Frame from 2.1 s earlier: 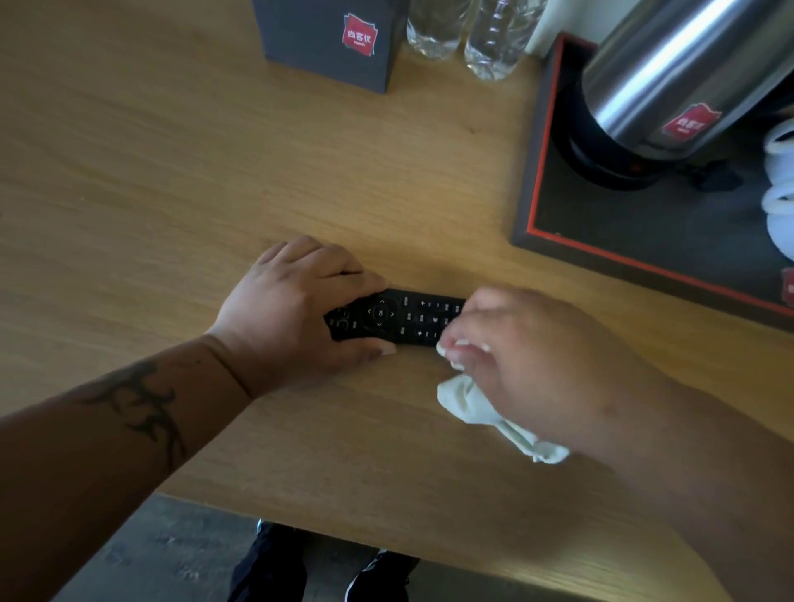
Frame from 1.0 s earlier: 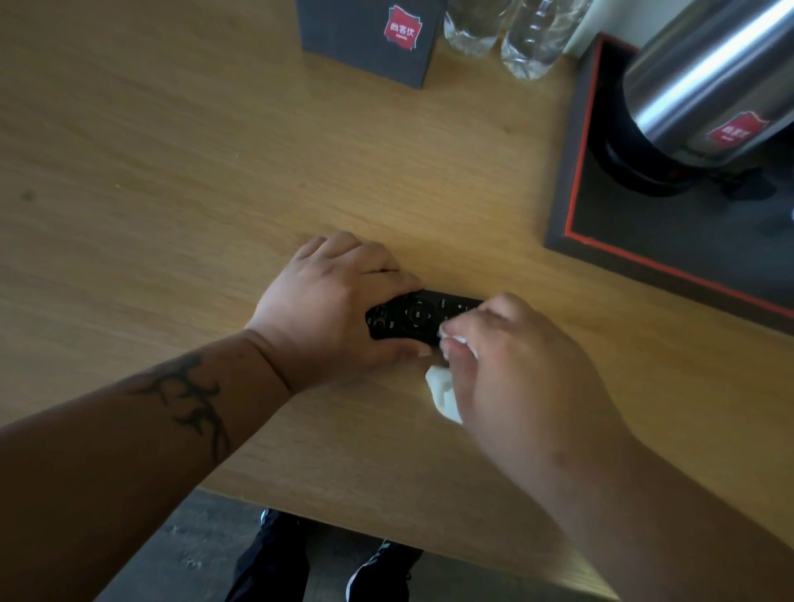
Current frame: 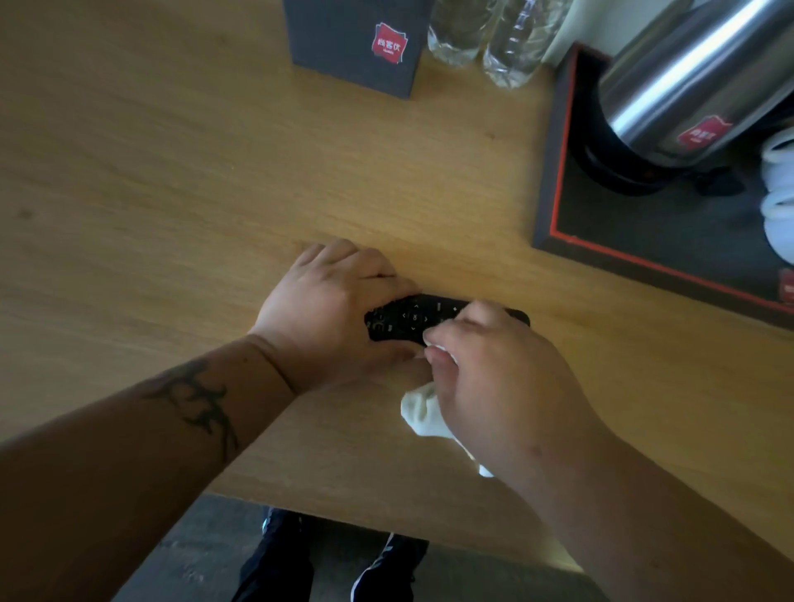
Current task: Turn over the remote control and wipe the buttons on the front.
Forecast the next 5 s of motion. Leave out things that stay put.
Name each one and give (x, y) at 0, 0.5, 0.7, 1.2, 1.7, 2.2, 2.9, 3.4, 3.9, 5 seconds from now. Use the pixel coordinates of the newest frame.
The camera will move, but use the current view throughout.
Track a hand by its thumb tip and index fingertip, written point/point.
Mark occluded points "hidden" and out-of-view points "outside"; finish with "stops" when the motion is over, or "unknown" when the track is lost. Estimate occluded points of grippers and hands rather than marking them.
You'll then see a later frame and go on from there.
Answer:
black remote control: (416, 319) (403, 303) (427, 329) (436, 318) (417, 316) (431, 314) stops
white cleaning cloth: (431, 415) (478, 428) (508, 423) (592, 432) (464, 400) (487, 387) (489, 386) (462, 399) (481, 395) (507, 399)
left hand: (423, 342)/(413, 283) (407, 339)/(383, 253) (392, 359)/(409, 256) (399, 337)/(416, 277) (405, 340)/(400, 280) stops
right hand: (439, 355)/(435, 361) (458, 330)/(453, 335) (491, 319)/(483, 320) (564, 331)/(556, 327) (434, 301)/(422, 310) (460, 289)/(448, 298) (472, 297)/(463, 286) (464, 349)/(454, 345) (489, 328)/(476, 320) (484, 302)/(470, 305)

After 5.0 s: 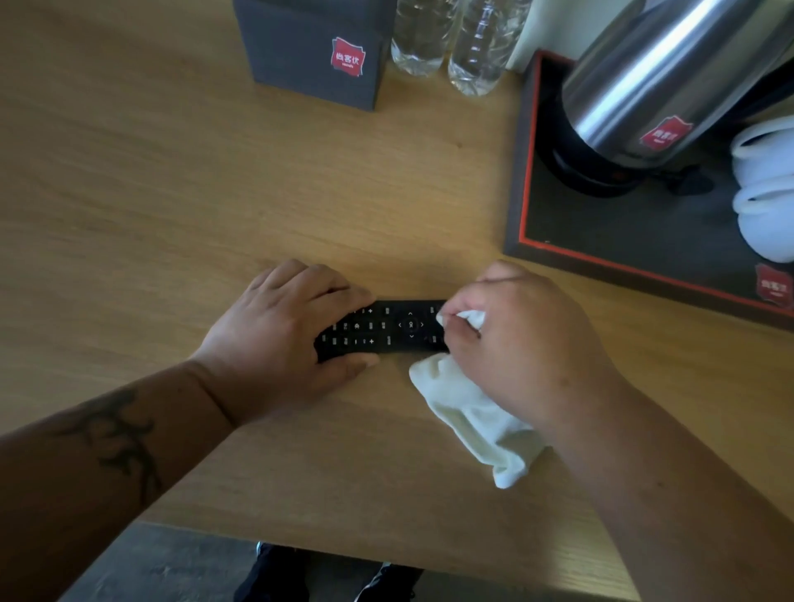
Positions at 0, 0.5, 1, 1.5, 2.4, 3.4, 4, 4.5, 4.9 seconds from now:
white cleaning cloth: (478, 413) (506, 406) (509, 392) (485, 421) (455, 421) (456, 428) (452, 452) (470, 458) (468, 459)
left hand: (372, 353)/(365, 292) (372, 356)/(364, 291) (373, 355)/(363, 292) (372, 355)/(364, 290) (410, 353)/(385, 301) stops
right hand: (451, 314)/(438, 318) (468, 303)/(458, 314) (465, 289)/(458, 301) (459, 305)/(448, 312) (448, 311)/(440, 315) (460, 332)/(454, 330) (466, 363)/(457, 364) (472, 354)/(461, 356) (474, 367)/(466, 368)

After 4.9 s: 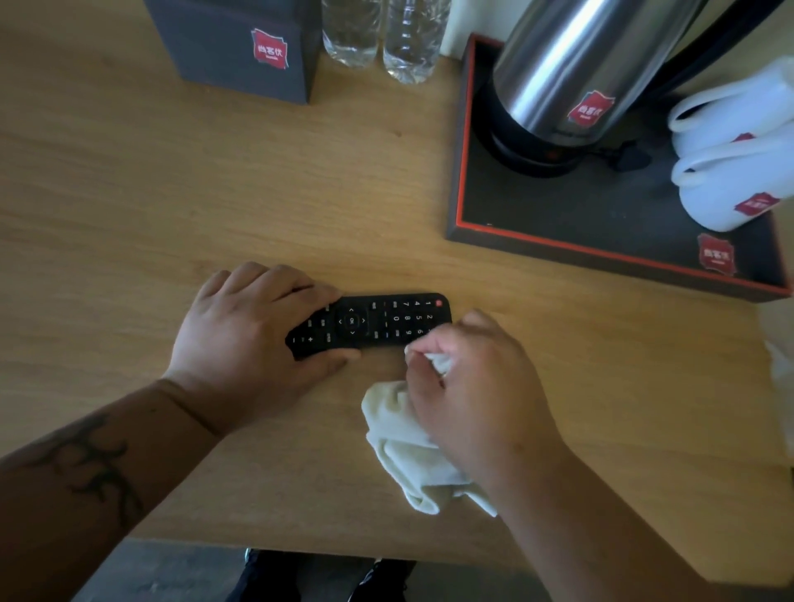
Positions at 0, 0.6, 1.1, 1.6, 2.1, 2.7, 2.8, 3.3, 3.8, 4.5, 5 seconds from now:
white cleaning cloth: (409, 444) (478, 425) (432, 451) (437, 430) (444, 438) (441, 452) (432, 454) (446, 451) (450, 435) (373, 439) (298, 458)
left hand: (351, 347)/(326, 290) (415, 357)/(389, 303) (407, 347)/(383, 300) (388, 341)/(380, 298) (402, 342)/(379, 296) (405, 344)/(376, 295) (397, 343)/(376, 298) (398, 344)/(377, 299) (293, 361)/(282, 290) (301, 360)/(287, 296) (273, 354)/(286, 308)
right hand: (413, 352)/(406, 354) (486, 335)/(481, 320) (431, 371)/(420, 370) (435, 324)/(431, 316) (447, 340)/(443, 332) (432, 349)/(422, 340) (401, 346)/(390, 338) (404, 332)/(388, 333) (429, 332)/(424, 324) (340, 324)/(336, 319) (249, 346)/(247, 345)

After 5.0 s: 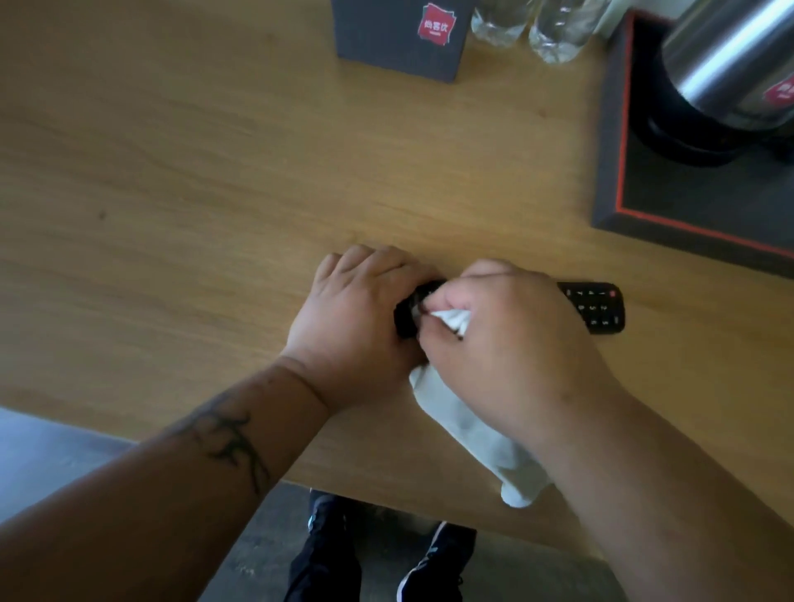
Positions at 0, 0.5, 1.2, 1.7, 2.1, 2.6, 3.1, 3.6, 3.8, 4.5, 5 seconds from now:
black remote control: (509, 308) (512, 309) (515, 279) (471, 286) (465, 305) (473, 305) (477, 307) (472, 312) (475, 313) (493, 320) (508, 321)
white cleaning cloth: (471, 428) (495, 417) (515, 426) (558, 435) (534, 411) (542, 417) (523, 422) (493, 428) (504, 433) (588, 430) (556, 435)
left hand: (434, 325)/(439, 282) (458, 333)/(441, 278) (469, 356)/(423, 305) (506, 321)/(497, 245) (507, 328)/(498, 272) (511, 331)/(508, 272) (512, 335)/(508, 271) (505, 327)/(506, 280) (508, 335)/(514, 279) (531, 356)/(521, 293) (464, 368)/(449, 255)
right hand: (424, 314)/(417, 313) (478, 292)/(474, 295) (501, 326)/(494, 320) (589, 329)/(587, 324) (538, 279)/(529, 277) (565, 285)/(557, 286) (584, 302)/(577, 293) (537, 290)/(527, 290) (537, 304)/(531, 302) (618, 304)/(611, 323) (594, 341)/(598, 318)

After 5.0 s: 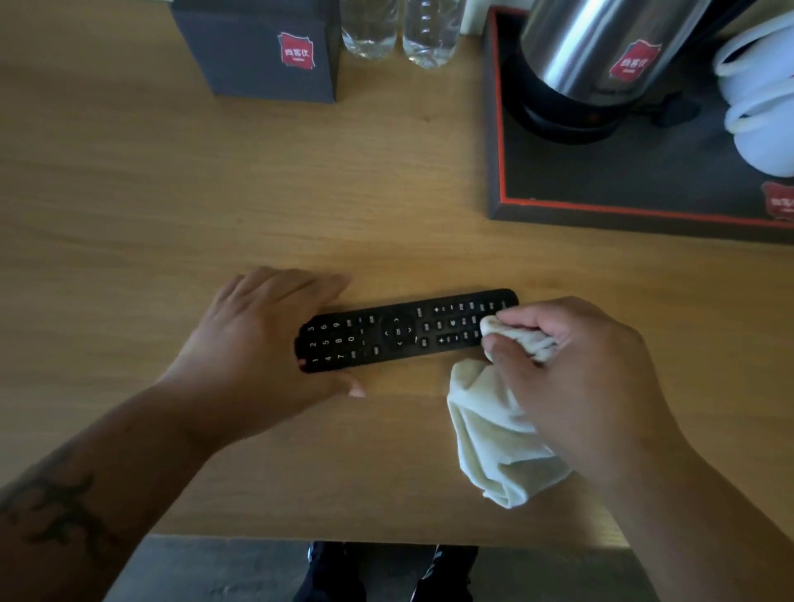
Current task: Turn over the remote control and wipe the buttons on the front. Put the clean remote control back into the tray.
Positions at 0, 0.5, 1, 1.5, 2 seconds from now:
black remote control: (408, 330) (403, 329) (403, 326) (394, 316) (624, 154)
white cleaning cloth: (500, 426) (432, 462) (510, 438) (481, 441) (481, 441)
left hand: (367, 386)/(344, 274) (334, 362)/(331, 312) (344, 366)/(329, 302) (284, 339)/(292, 287) (409, 233)/(383, 196)
right hand: (490, 335)/(493, 311) (333, 347)/(327, 351) (486, 369)/(479, 368) (408, 334)/(391, 284) (613, 196)/(588, 141)

